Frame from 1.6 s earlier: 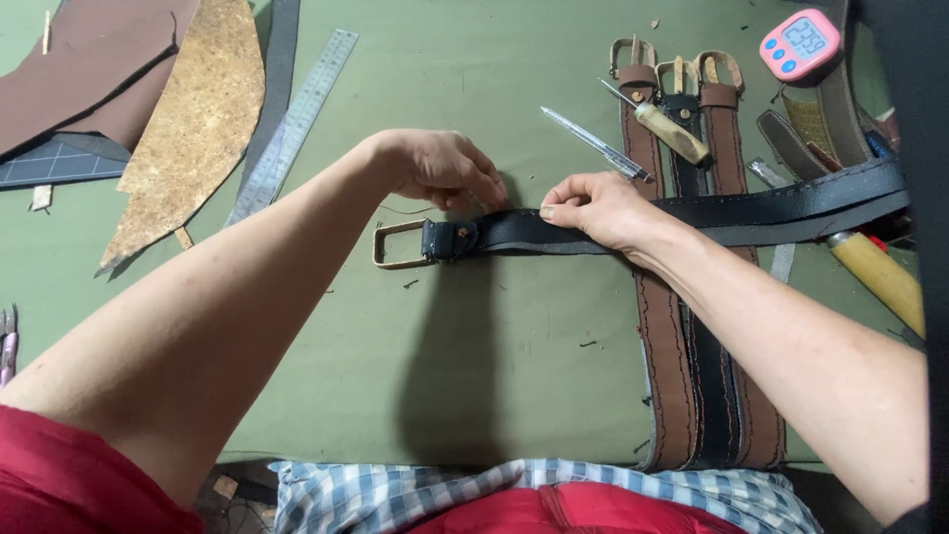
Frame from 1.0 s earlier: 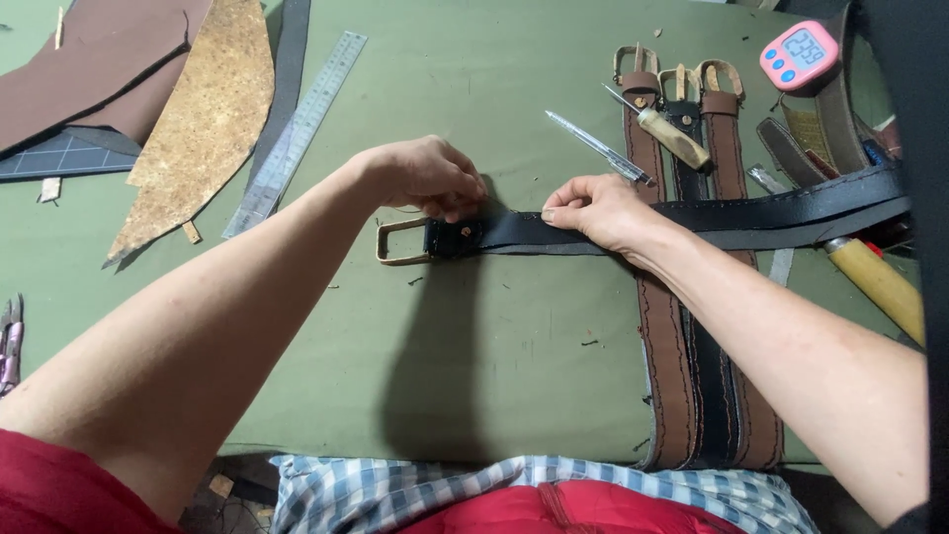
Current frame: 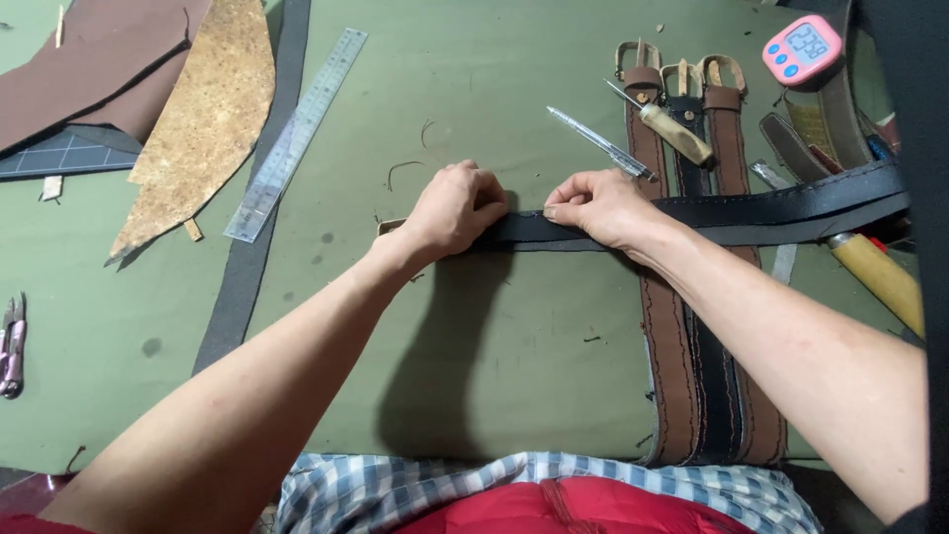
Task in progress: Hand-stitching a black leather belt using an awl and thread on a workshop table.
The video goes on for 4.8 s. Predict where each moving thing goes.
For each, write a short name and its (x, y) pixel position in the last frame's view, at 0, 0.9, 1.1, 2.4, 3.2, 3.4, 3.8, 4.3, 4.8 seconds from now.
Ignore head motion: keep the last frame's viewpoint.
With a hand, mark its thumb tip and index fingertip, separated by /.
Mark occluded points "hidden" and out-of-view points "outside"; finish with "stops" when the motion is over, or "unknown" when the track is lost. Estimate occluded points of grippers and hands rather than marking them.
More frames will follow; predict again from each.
black leather belt with brass buckle: (675, 218) (672, 226) (675, 227) (649, 229) (645, 227) (658, 226) (644, 233) (641, 228) (652, 227)
wooden-handled awl: (667, 129) (667, 129) (667, 129) (667, 129) (667, 129) (667, 129) (667, 129) (647, 114) (675, 125)
silver pen: (601, 142) (601, 142) (601, 142) (601, 142) (586, 174) (569, 241) (590, 166) (584, 148) (584, 148)
dark stitching thread: (400, 168) (508, 199) (507, 177) (504, 152) stops
left hand: (502, 212)/(501, 206) (510, 188)/(509, 180) (500, 129)/(512, 132) (519, 224)/(512, 221) (515, 225)/(511, 226) (518, 224)/(512, 224) (508, 225)/(509, 224) (505, 222)/(510, 233) (507, 220)/(508, 233)
right hand: (551, 220)/(550, 210) (539, 219)/(537, 201) (546, 214)/(537, 203) (572, 186)/(565, 176) (595, 174)/(573, 164) (562, 212)/(555, 207) (598, 174)/(586, 147) (638, 115)/(639, 92) (649, 98)/(644, 94)

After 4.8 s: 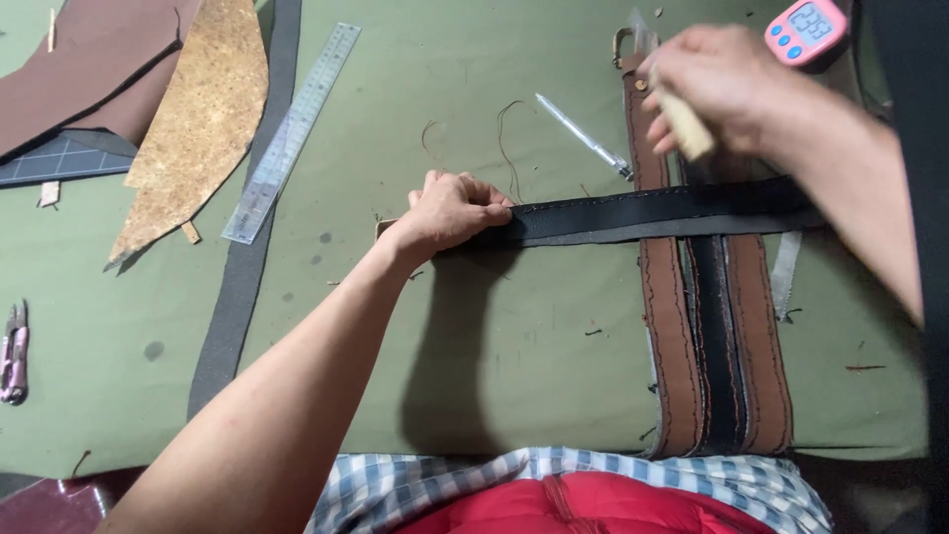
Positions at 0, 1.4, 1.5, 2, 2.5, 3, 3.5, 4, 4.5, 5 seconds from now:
wooden-handled awl: (675, 107) (561, 270) (561, 270) (561, 264) (563, 262) (562, 275) stops
right hand: (647, 80)/(642, 76) (535, 240)/(536, 201) (535, 240)/(536, 201) (536, 232)/(537, 197) (536, 229)/(531, 200) (538, 234)/(530, 203) (534, 238)/(525, 206) (528, 237)/(519, 213) (528, 224)/(521, 199) (526, 223)/(516, 208)

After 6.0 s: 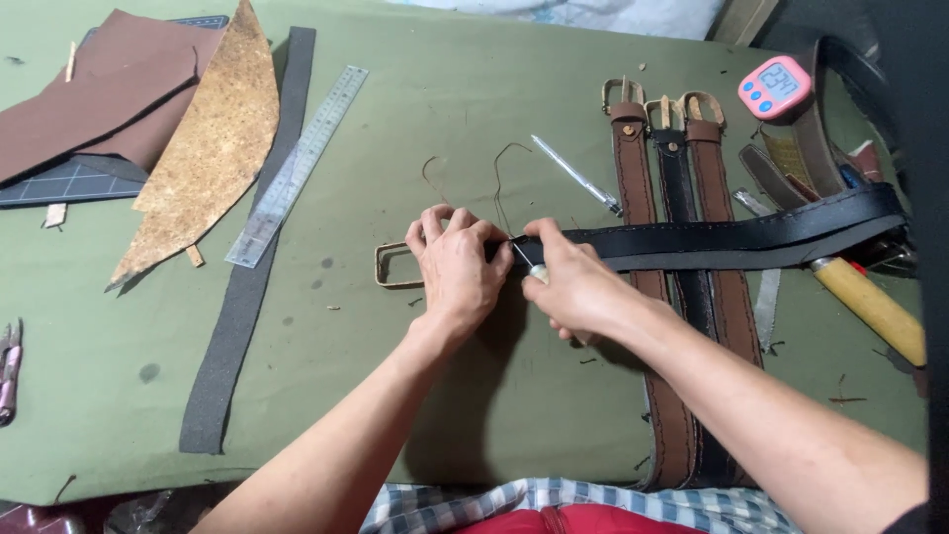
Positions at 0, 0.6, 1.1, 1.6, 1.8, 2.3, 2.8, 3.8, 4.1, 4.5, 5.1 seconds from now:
left hand: (507, 251)/(501, 246) (503, 251)/(498, 247) (503, 252)/(500, 250) (499, 249)/(495, 247) (485, 231)/(488, 234) (506, 208)/(500, 208) (484, 221)/(491, 214) (493, 223)/(492, 220) (503, 248)/(490, 230) (501, 251)/(484, 240) (504, 249)/(495, 247)
right hand: (532, 285)/(532, 238) (525, 265)/(510, 238) (519, 268)/(511, 241) (520, 270)/(518, 240) (521, 274)/(519, 241) (520, 276)/(519, 239) (519, 272)/(518, 238) (519, 269)/(520, 235) (517, 268)/(523, 232) (515, 278)/(527, 230) (516, 276)/(520, 222)

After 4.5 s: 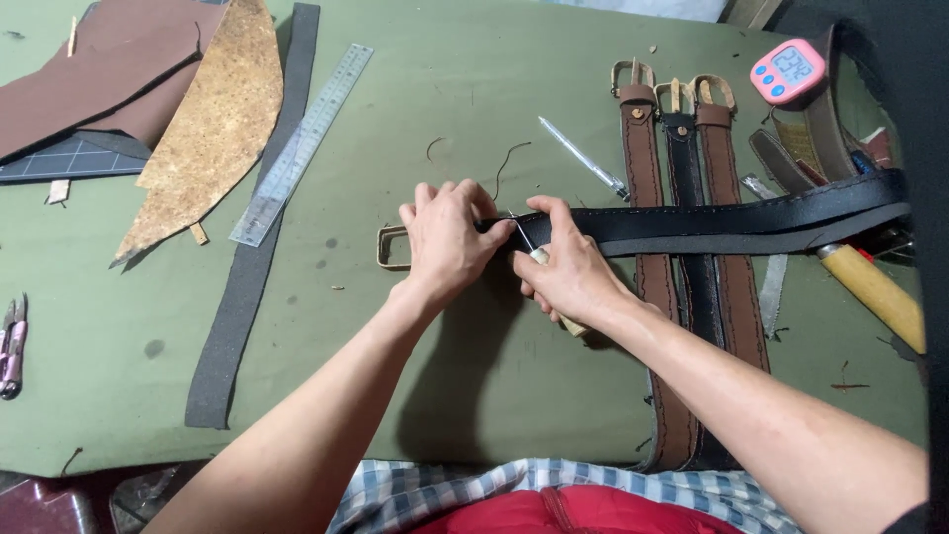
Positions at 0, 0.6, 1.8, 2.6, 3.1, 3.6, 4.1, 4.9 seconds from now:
dark stitching thread: (498, 174) (498, 174) (498, 174) (501, 174) (501, 169) (499, 174) (499, 179) (525, 169)
left hand: (506, 233)/(489, 222) (509, 231)/(500, 228) (510, 227)/(505, 229) (503, 215)/(498, 215) (501, 201)/(495, 194) (508, 217)/(502, 223) (490, 207)/(484, 207) (522, 186)/(507, 184)

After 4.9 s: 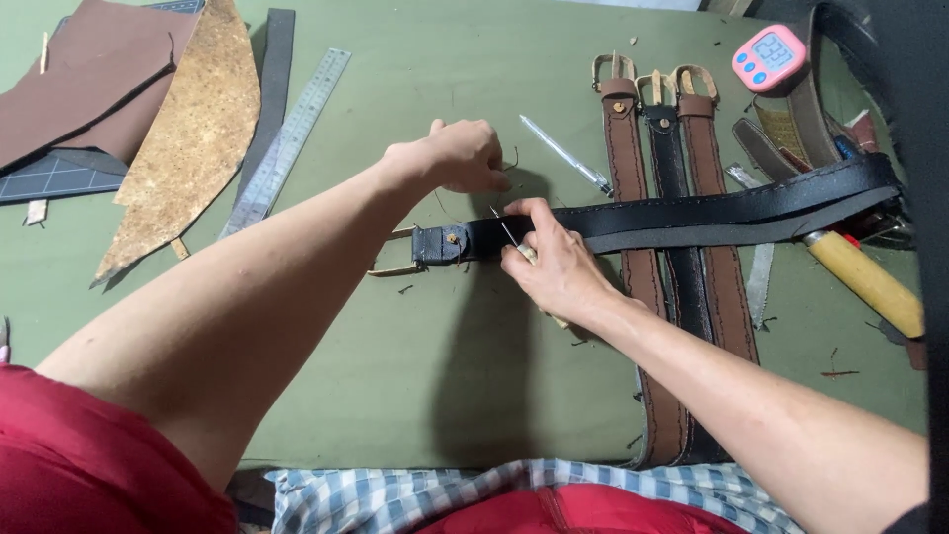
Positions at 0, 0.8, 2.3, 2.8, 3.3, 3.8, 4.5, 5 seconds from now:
dark stitching thread: (507, 168) (466, 165) (479, 194) (477, 194) (471, 191) (476, 192) (476, 188) (470, 179)
left hand: (505, 186)/(490, 183) (475, 210)/(470, 205) (483, 207)/(483, 209) (499, 226)/(489, 218) (466, 203)/(469, 190) (495, 222)/(484, 216) (504, 218)/(492, 210) (499, 215)/(491, 207)

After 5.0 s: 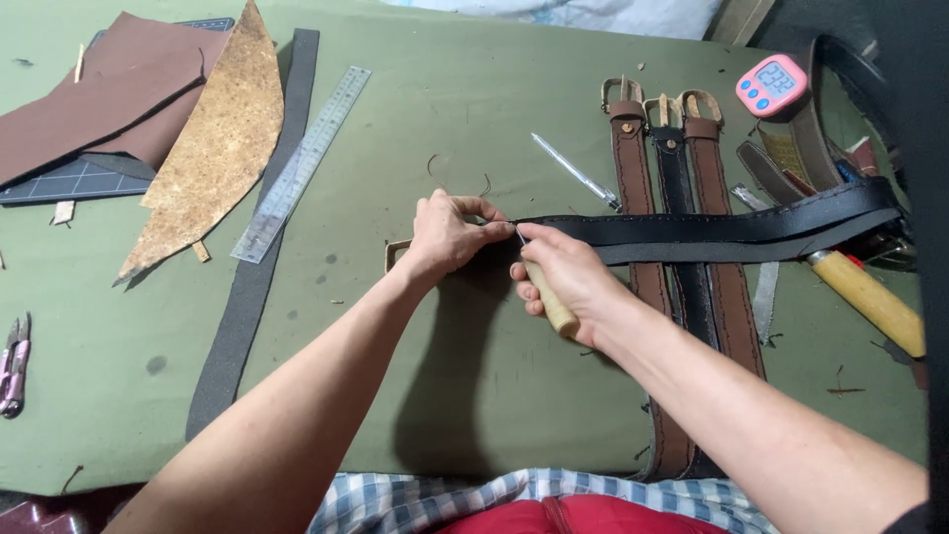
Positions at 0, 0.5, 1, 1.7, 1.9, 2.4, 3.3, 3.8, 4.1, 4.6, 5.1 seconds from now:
wooden-handled awl: (549, 292) (554, 276) (538, 291) (541, 292) (543, 284) (537, 281) (551, 241) (530, 219) (534, 222) (542, 226) (553, 259)
right hand: (525, 251)/(519, 231) (529, 244)/(520, 233) (516, 263)/(514, 219) (523, 266)/(515, 222) (528, 265)/(513, 220) (526, 263)/(504, 218) (529, 233)/(518, 202) (510, 224)/(516, 229) (514, 219)/(520, 225) (517, 221)/(518, 226) (516, 238)/(515, 252)

